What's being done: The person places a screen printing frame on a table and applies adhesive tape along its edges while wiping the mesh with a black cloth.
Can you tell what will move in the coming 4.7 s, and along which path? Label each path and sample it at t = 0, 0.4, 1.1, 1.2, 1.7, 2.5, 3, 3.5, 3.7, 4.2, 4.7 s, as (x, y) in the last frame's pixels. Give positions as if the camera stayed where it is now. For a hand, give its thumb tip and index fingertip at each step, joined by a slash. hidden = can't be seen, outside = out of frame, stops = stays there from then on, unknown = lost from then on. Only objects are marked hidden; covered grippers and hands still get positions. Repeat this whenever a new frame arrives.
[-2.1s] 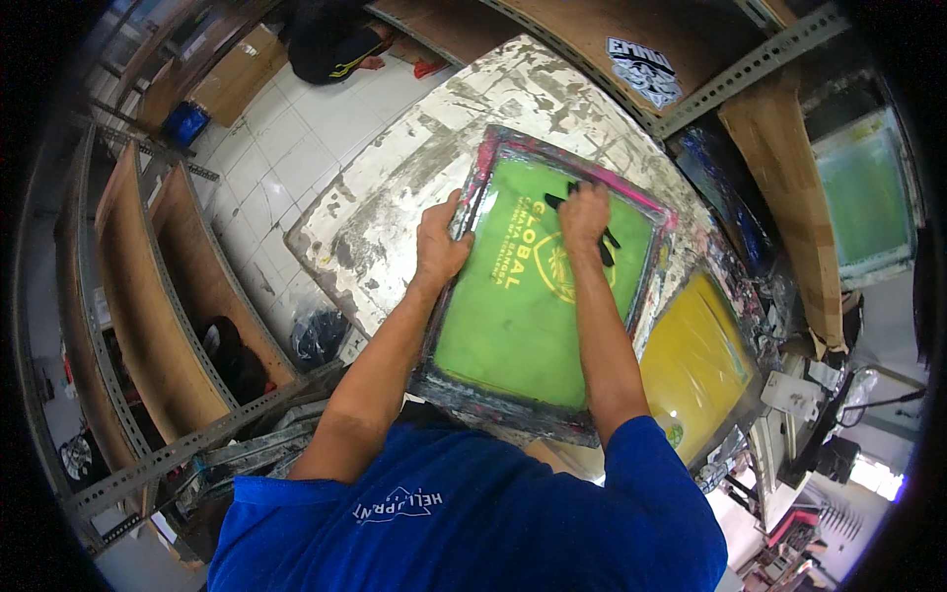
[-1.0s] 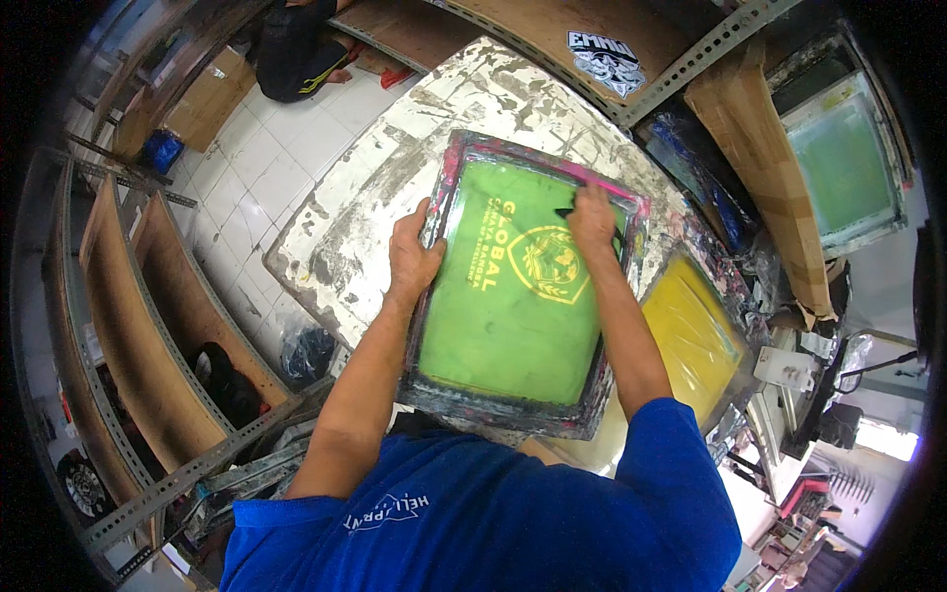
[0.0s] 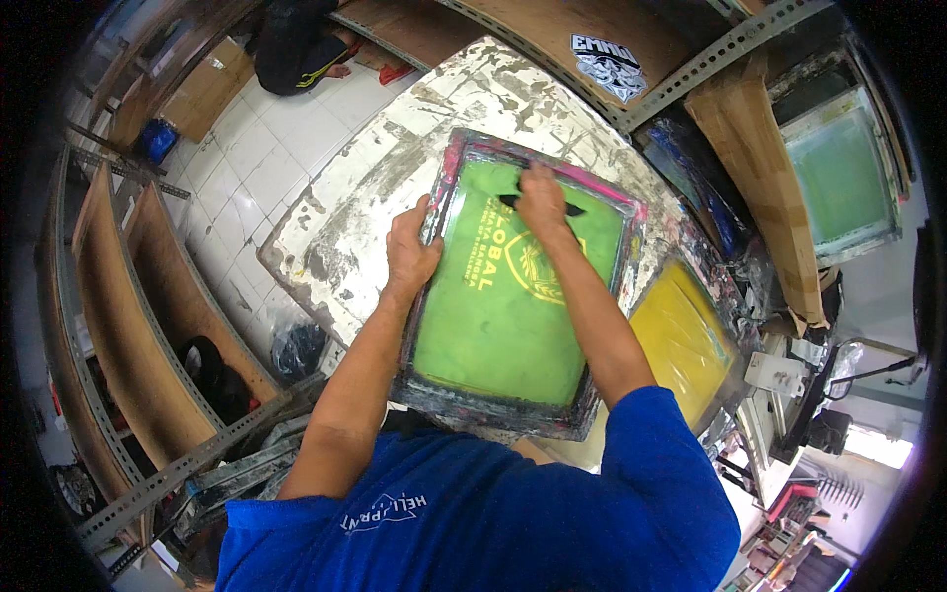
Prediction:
black cloth: (536, 203) (592, 231) (632, 503) (638, 505) (634, 490) stops
roll of clear tape: (652, 426) (652, 426) (652, 426) (652, 426) (650, 421) (532, 434) (515, 429) (580, 437) (582, 444) (587, 439) (602, 470)
strip of clear tape: hidden hidden hidden hidden hidden hidden (463, 384) (474, 395) (477, 398) (475, 401) (465, 427)
left hand: (436, 241)/(426, 196) (437, 237)/(427, 196) (453, 336)/(449, 288) (459, 399)/(469, 363) (445, 387)/(460, 372) (509, 394)/(514, 369) (444, 357)/(440, 355) (386, 351)/(379, 352) (386, 352)/(378, 354) (363, 356)/(358, 359) (308, 344)/(307, 344)
right hand: (525, 200)/(526, 183) (601, 227)/(604, 226) (670, 461)/(675, 453) (668, 472)/(675, 463) (626, 432)/(644, 414) (529, 442)/(540, 419) (523, 439)/(539, 406) (581, 445)/(596, 421) (583, 448)/(598, 425) (576, 427)/(588, 413) (599, 463)/(606, 456)

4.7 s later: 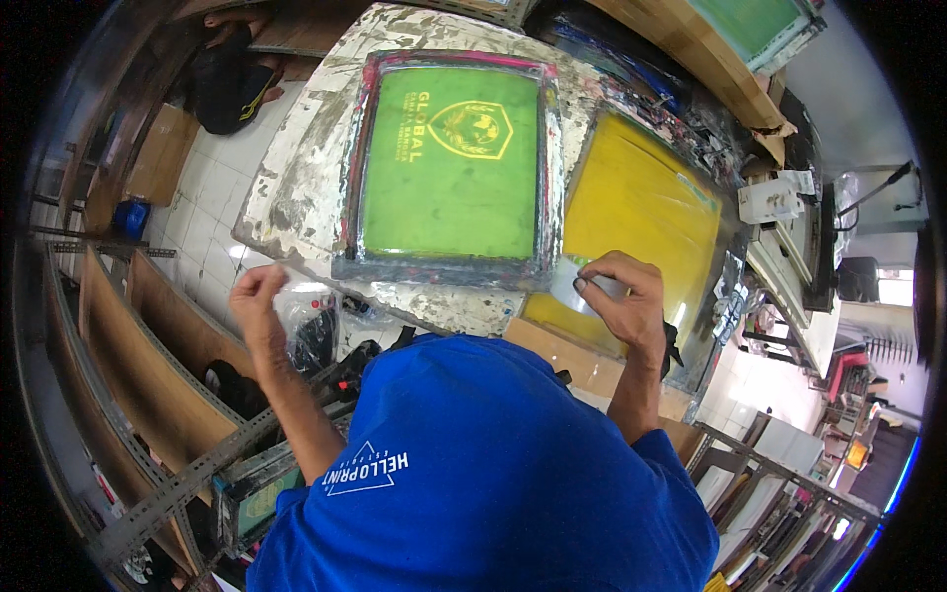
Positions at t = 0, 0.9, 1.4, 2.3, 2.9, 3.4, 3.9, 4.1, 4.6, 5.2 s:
roll of clear tape: (580, 284) (679, 455) (630, 238) (636, 265) stops
strip of clear tape: (422, 286) (356, 578) (330, 550) (404, 270) (446, 265) stops
left hand: (274, 269)/(275, 271) (85, 456)/(80, 439) (90, 443)/(87, 425) (219, 259)/(223, 258) (359, 254)/(347, 261) stops
right hand: (580, 286)/(583, 275) (653, 554)/(683, 565) (627, 239)/(636, 234) (568, 268)/(574, 260) (534, 261)/(542, 265) stops

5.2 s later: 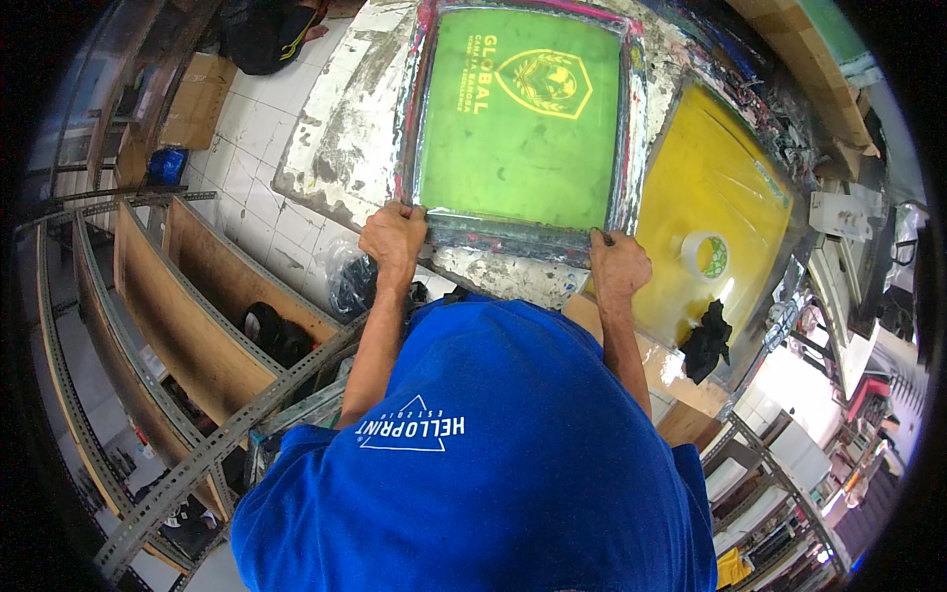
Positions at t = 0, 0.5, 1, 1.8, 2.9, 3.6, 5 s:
black cloth: (707, 342) (707, 342) (707, 342) (711, 314) (578, 225) (434, 196) (435, 176)
left hand: (421, 210)/(407, 213) (422, 209)/(410, 199) (407, 213)/(401, 212) (441, 230)/(417, 202) (454, 238)/(438, 222) (459, 241)/(414, 196) (457, 240)/(388, 188)
right hand: (599, 232)/(609, 240) (599, 234)/(613, 235) (603, 235)/(620, 234) (703, 321)/(720, 324) (592, 236)/(594, 216) (439, 210)/(440, 196) (439, 184)/(441, 170)

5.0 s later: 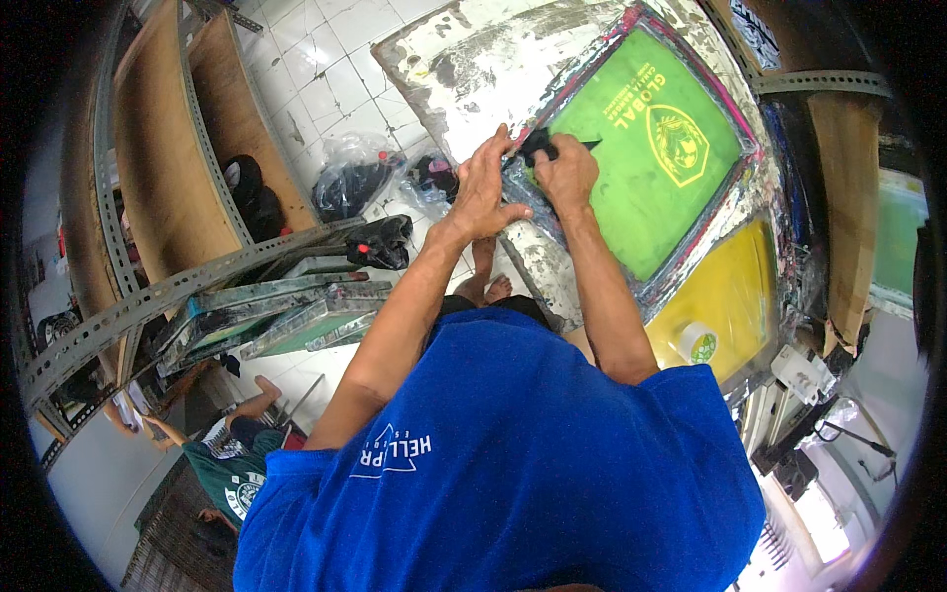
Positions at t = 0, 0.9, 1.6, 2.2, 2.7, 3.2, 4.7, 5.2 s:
black cloth: (545, 148) (582, 207) (650, 266) (552, 189) (629, 280) (664, 390) (688, 401) (688, 401)
roll of clear tape: (697, 343) (697, 343) (697, 343) (697, 343) (697, 343) (697, 343) (657, 291) (655, 329)
strip of clear tape: hidden hidden hidden hidden hidden hidden (610, 237) (577, 252)
left hand: (528, 215)/(504, 131) (527, 209)/(523, 152) (526, 210)/(525, 191) (528, 214)/(519, 168) (522, 208)/(529, 165) (545, 240)/(563, 223) (586, 191)/(573, 190) (496, 171)/(482, 175)
right hand: (539, 156)/(546, 145) (568, 218)/(583, 203) (654, 261)/(655, 254) (566, 197)/(560, 184) (622, 283)/(632, 272) (672, 382)/(700, 378) (649, 313)/(670, 292) (656, 335)/(671, 317)

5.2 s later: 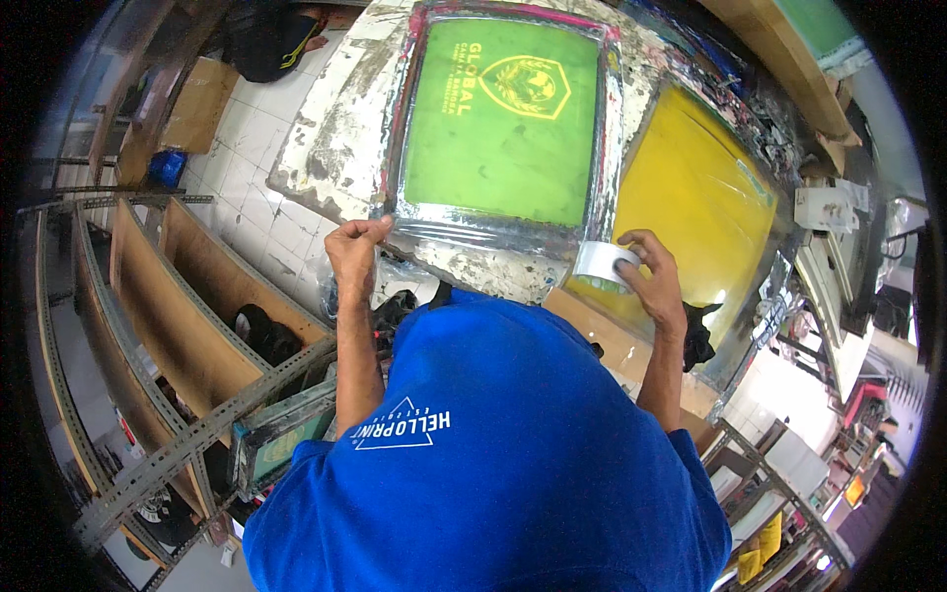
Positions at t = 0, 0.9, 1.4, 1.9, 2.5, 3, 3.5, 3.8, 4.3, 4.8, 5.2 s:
roll of clear tape: (605, 263) (691, 386) (684, 443) (674, 256) stops
strip of clear tape: (482, 241) (420, 460) (378, 516) (332, 512) (333, 503) (334, 501) (339, 494) stops
left hand: (385, 220)/(381, 229) (145, 287)/(146, 278) (124, 344)/(124, 330) (114, 344)/(121, 324) (126, 323)/(135, 300) (135, 320)/(134, 301) (144, 305)/(142, 286) (147, 303)/(145, 286) (149, 309)/(145, 291) stops
right hand: (613, 268)/(622, 242) (645, 454)/(674, 459) (701, 442)/(725, 463) (657, 259)/(682, 238) (585, 239)/(619, 224) (588, 259)/(601, 221) (577, 276)/(582, 247) (582, 274)/(587, 250) (588, 269)/(590, 248) (589, 267)/(595, 244) (600, 264)/(614, 241)

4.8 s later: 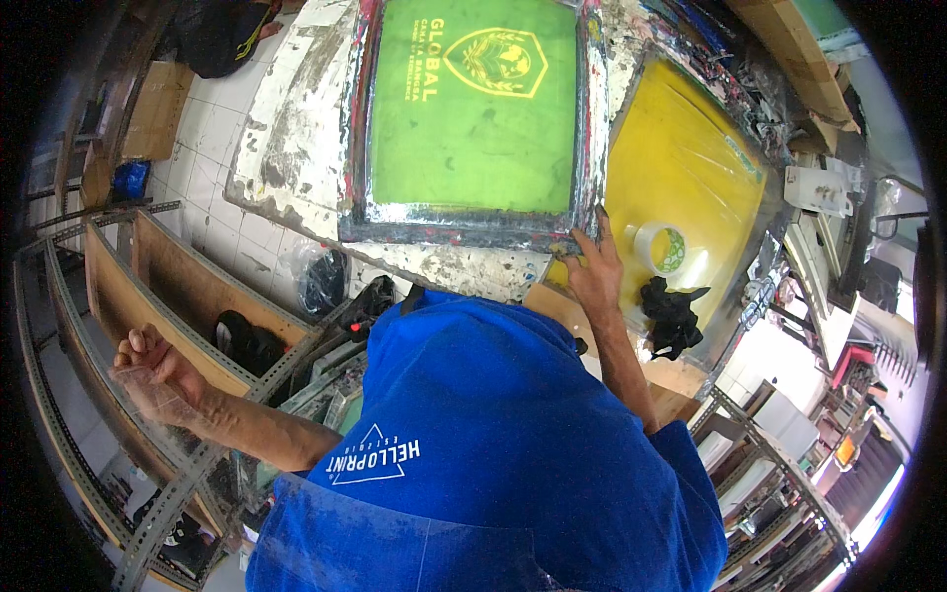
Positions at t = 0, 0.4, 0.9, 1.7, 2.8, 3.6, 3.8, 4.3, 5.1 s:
black cloth: (672, 317) (672, 317) (672, 317) (672, 317) (672, 317) (672, 317) (672, 312) (630, 241) (488, 190)
strip of clear tape: (343, 536) (341, 535) (358, 518) (468, 228) (468, 227) (472, 226) stops
left hand: (129, 373)/(122, 358) (124, 373)/(117, 360) (105, 354)/(105, 340) (370, 215)/(355, 221) (375, 215)/(361, 215) (374, 212)/(334, 206) (392, 222)/(335, 190) (406, 245)/(349, 178) (418, 241)/(346, 178)
right hand: (571, 256)/(577, 231) (583, 255)/(598, 231) (585, 574)/(585, 554) (574, 230)/(581, 232) (567, 228)/(579, 231) (625, 247)/(656, 243) (661, 296)/(679, 298) (628, 234)/(639, 224) (507, 212)/(500, 197)

